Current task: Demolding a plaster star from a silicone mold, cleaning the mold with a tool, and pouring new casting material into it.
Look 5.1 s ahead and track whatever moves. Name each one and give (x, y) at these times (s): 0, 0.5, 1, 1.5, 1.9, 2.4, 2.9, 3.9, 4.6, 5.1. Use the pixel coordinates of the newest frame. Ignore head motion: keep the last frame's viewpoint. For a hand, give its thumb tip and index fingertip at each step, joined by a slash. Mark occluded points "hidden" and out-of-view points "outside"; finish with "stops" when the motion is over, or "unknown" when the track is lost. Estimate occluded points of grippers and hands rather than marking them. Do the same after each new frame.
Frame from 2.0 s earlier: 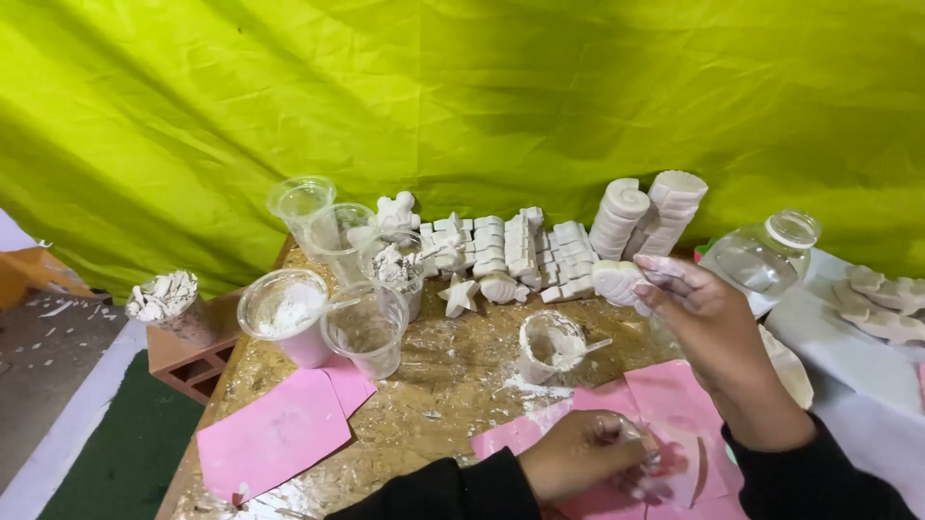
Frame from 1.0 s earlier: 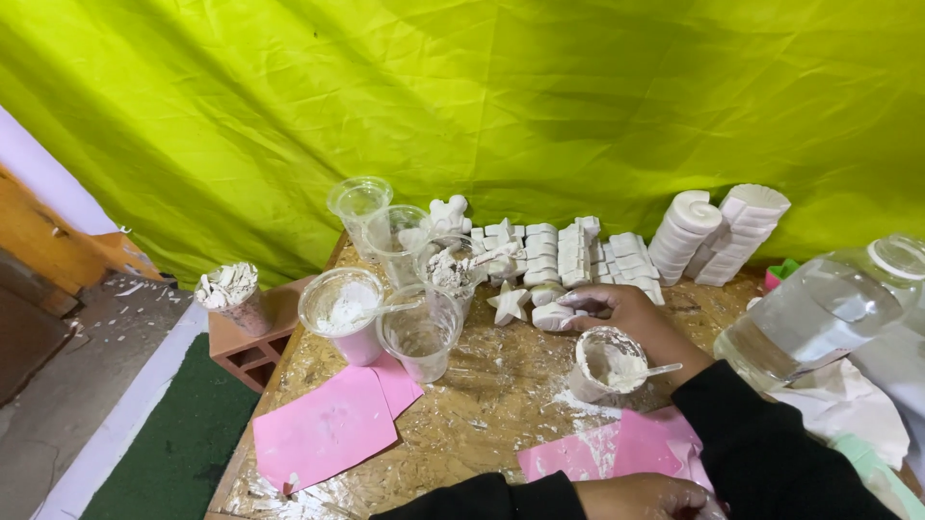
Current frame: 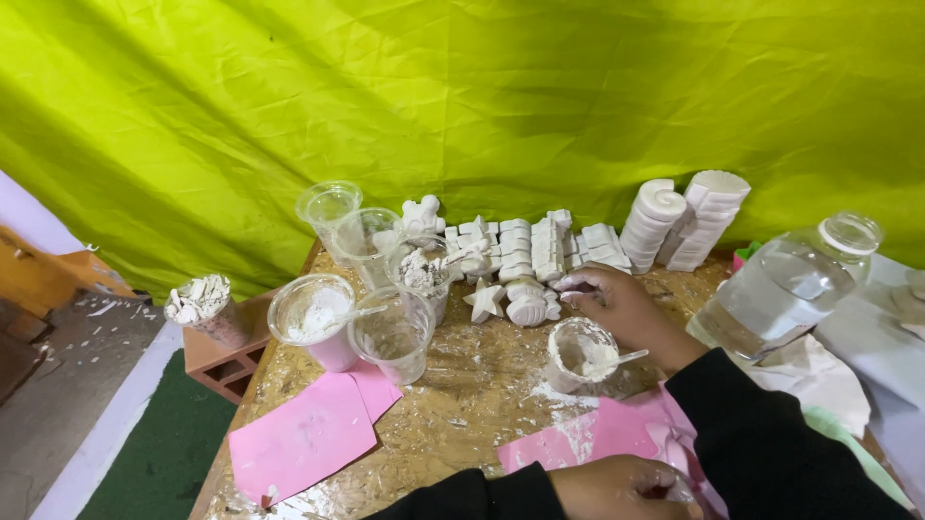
pink silicone fish mold: (685, 491) (711, 474) (678, 450) (701, 451) (730, 418) (665, 351) (674, 354) stops
plain pink paper sheet: hidden outside outside outside outside outside (726, 508) (746, 481) (786, 483) (759, 466)
left hand: (699, 508)/outside (681, 448)/(657, 451) (678, 453)/(643, 438) (671, 452)/(648, 434) (668, 436)/(650, 449) (670, 509)/(649, 423) (648, 426)/(660, 421) (678, 436)/(691, 430) (701, 450)/(715, 445) outside/(705, 477)
right hand: (575, 299)/(566, 277) (671, 327)/(656, 334) (696, 479)/(681, 463) (664, 503)/(664, 464) (717, 458)/(704, 432) (667, 383)/(643, 363) (699, 497)/(705, 436) (728, 510)/(743, 448) outside/(831, 496) (784, 493)/(784, 478)

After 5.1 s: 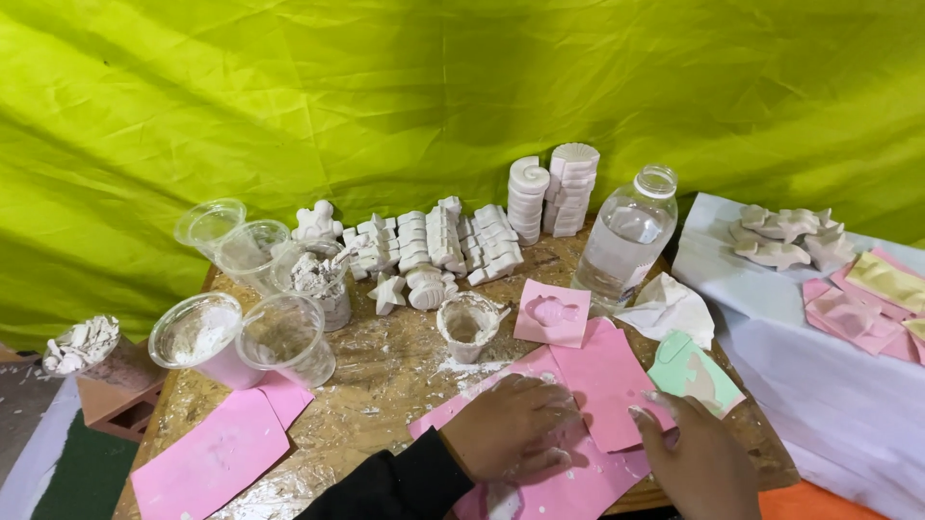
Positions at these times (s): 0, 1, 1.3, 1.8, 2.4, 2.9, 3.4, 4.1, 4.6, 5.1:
plain pink paper sheet: (614, 393) (615, 372) stops
pink paper sheet with damp stain: (841, 322) (841, 322) (841, 322) (841, 322) (838, 324) (834, 328) (855, 339) (572, 408) (542, 398) (509, 371)
pink silicone star mold: (847, 316) (847, 316) (847, 316) (847, 316) (836, 319) (835, 326) hidden hidden (564, 420) (675, 358)
left hand: (565, 460)/(577, 413) (580, 462)/(579, 424) (567, 441)/(589, 407) (567, 434)/(579, 410) (571, 434)/(583, 410) (565, 434)/(578, 410) (567, 425)/(578, 412) (551, 395)/(541, 350) (502, 372)/(500, 353) (496, 343)/(495, 344)
right hand: (640, 411)/(647, 399) (705, 382)/(711, 365) (825, 358)/(840, 347) (841, 348)/(840, 335) (846, 349)/(834, 339) (836, 360)/(843, 343) (897, 378)/(922, 369) (616, 393)/(611, 374) (619, 385)/(609, 378) (733, 379)/(735, 375)

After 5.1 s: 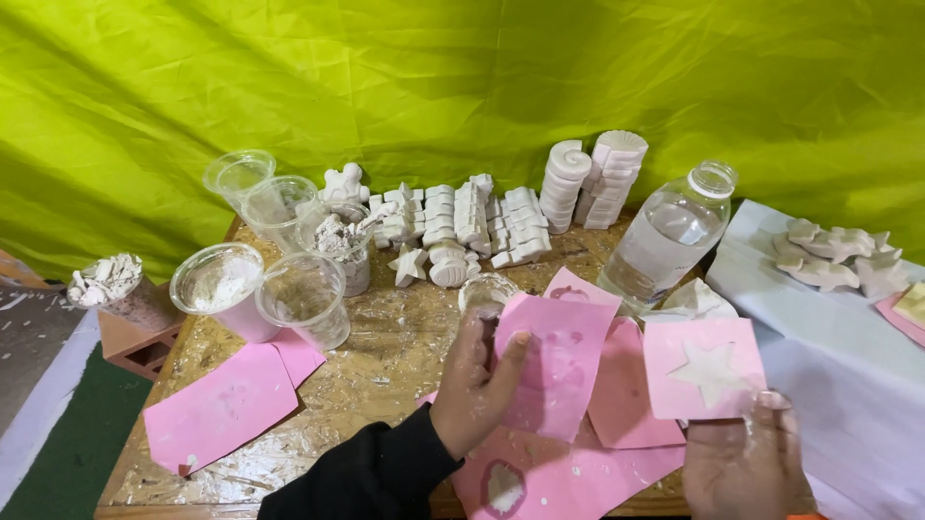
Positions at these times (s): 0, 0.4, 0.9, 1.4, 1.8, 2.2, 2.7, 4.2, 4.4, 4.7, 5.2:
plain pink paper sheet: (629, 390) (629, 390) (629, 390) (629, 390) (629, 390) (629, 390) (629, 390) (669, 386) (696, 389) (576, 393) (362, 400)
pink paper sheet with damp stain: (549, 365) (595, 410) (597, 409) (614, 396) (637, 432) (637, 432) (636, 420) (665, 388) (696, 394) (565, 398) (338, 405)
pink silicone star mold: (704, 370) (757, 375) (723, 382) (692, 383) (635, 388) (596, 384) (583, 373) (572, 370) (572, 377) (581, 383) (591, 395)
white plaster star: (708, 371) (759, 375) (723, 383) (691, 383) (633, 387) (594, 378) (579, 366) (568, 365) (569, 370) (579, 379) (595, 395)
left hand: (523, 331)/(521, 332) (572, 388)/(576, 394) (577, 404)/(561, 389) (596, 413)/(582, 354) (578, 372)/(586, 368) (562, 359)/(562, 367) (547, 347)/(548, 354) (537, 339)/(556, 346) (541, 341)/(556, 349) (556, 347)/(565, 357) (576, 365)/(574, 361)
right hand: (765, 399)/(766, 396) (810, 420)/(829, 415) (781, 416)/(787, 414) (742, 415)/(752, 401) (677, 403)/(679, 392) (655, 425)/(647, 399) (651, 453)/(624, 429) (707, 429)/(724, 410) (758, 422)/(749, 416) unknown

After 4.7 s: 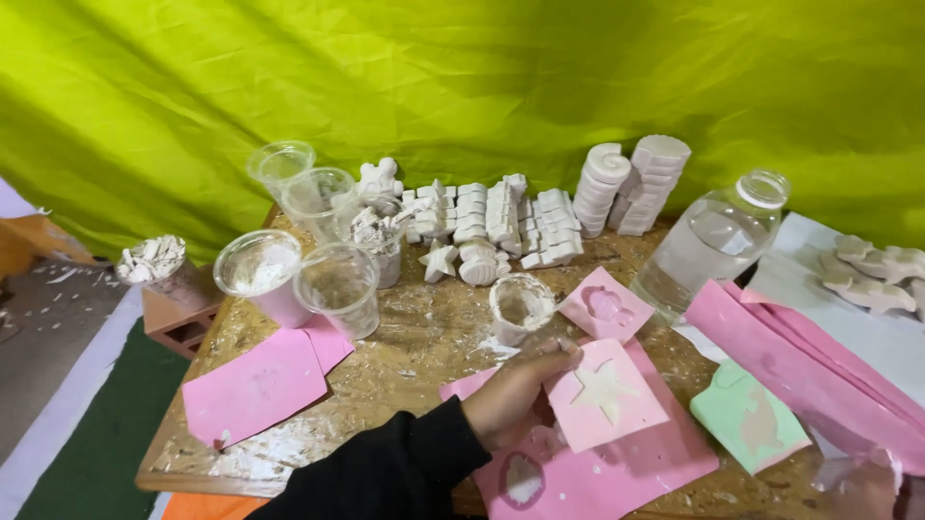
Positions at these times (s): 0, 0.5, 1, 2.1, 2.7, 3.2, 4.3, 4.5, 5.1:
plain pink paper sheet: (603, 406) (325, 403) (211, 410) (318, 395) stops
pink paper sheet with damp stain: (590, 407) (354, 399) (234, 426) (275, 421) stops
pink silicone star mold: (604, 393) (617, 406) (614, 416) (592, 390) (602, 382) (604, 383) (597, 381) (595, 391) (598, 395)
white plaster star: (601, 389) (617, 406) (614, 415) (594, 387) (608, 381) (612, 384) (606, 381) (596, 399) (605, 398)
left hand: (579, 354)/(588, 366) (598, 374)/(597, 370) (592, 379)/(591, 385) (566, 352)/(580, 354) (573, 366)/(567, 365) (576, 371)/(585, 351) (572, 361)/(572, 361) (572, 359)/(548, 377) (577, 366)/(575, 375)

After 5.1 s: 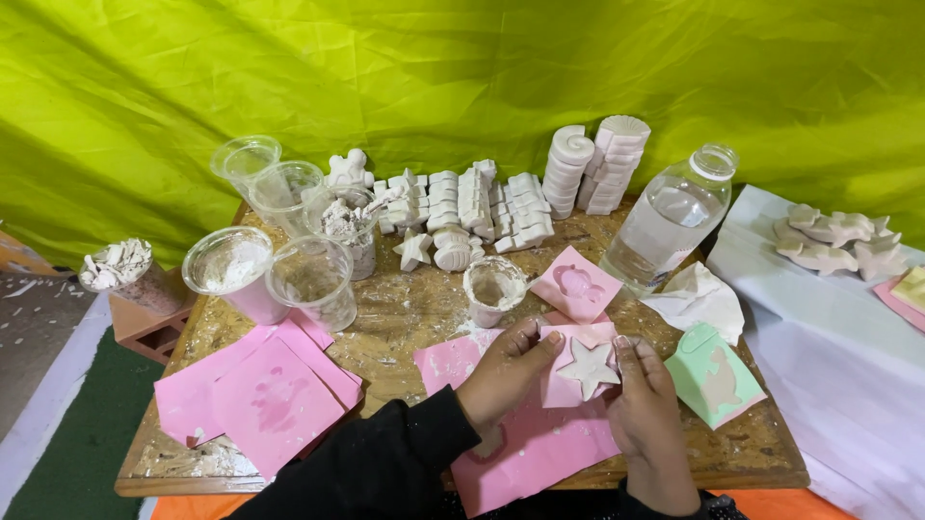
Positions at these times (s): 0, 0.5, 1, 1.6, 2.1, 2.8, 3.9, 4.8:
white plaster fish: (455, 256) (455, 256) (455, 256) (455, 256) (455, 256) (455, 256) (445, 282) (448, 263)
white plaster star: (413, 250) (413, 250) (413, 250) (419, 246) (417, 241) (398, 223) (409, 236) (409, 236)
left hand: (559, 337)/(558, 346) (559, 338)/(543, 356) (500, 351)/(492, 368) (443, 265)/(408, 236) (403, 261)/(406, 250) (401, 267)/(401, 227) (452, 307)/(441, 261) (447, 274)/(431, 248)
right hand: (622, 349)/(615, 338) (622, 352)/(634, 344) (634, 349)/(638, 336) stops

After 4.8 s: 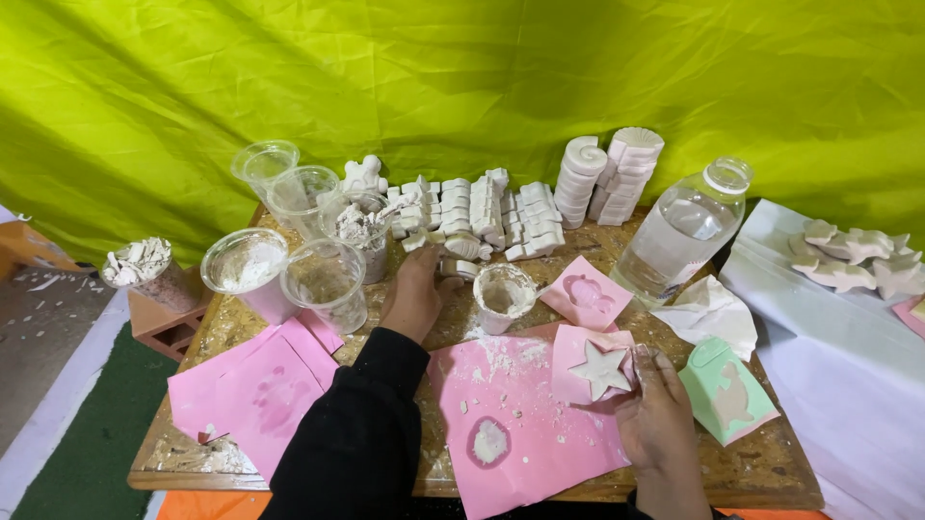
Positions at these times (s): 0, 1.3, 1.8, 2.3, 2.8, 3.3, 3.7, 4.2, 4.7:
left hand: (459, 280)/(443, 253) (467, 277)/(443, 268) (465, 272)/(452, 261) (470, 269)/(439, 266) (445, 255)/(434, 270) (558, 363)/(547, 361) (559, 350)/(573, 342) (559, 345)/(574, 335) (558, 343)/(539, 351)
right hand: (640, 359)/(646, 343) (638, 357)/(639, 342) (638, 356)/(639, 343) (638, 356)/(638, 344) (638, 359)/(643, 342) (623, 361)/(617, 367) (624, 366)/(629, 351) (588, 374)/(626, 332) (596, 375)/(608, 335)

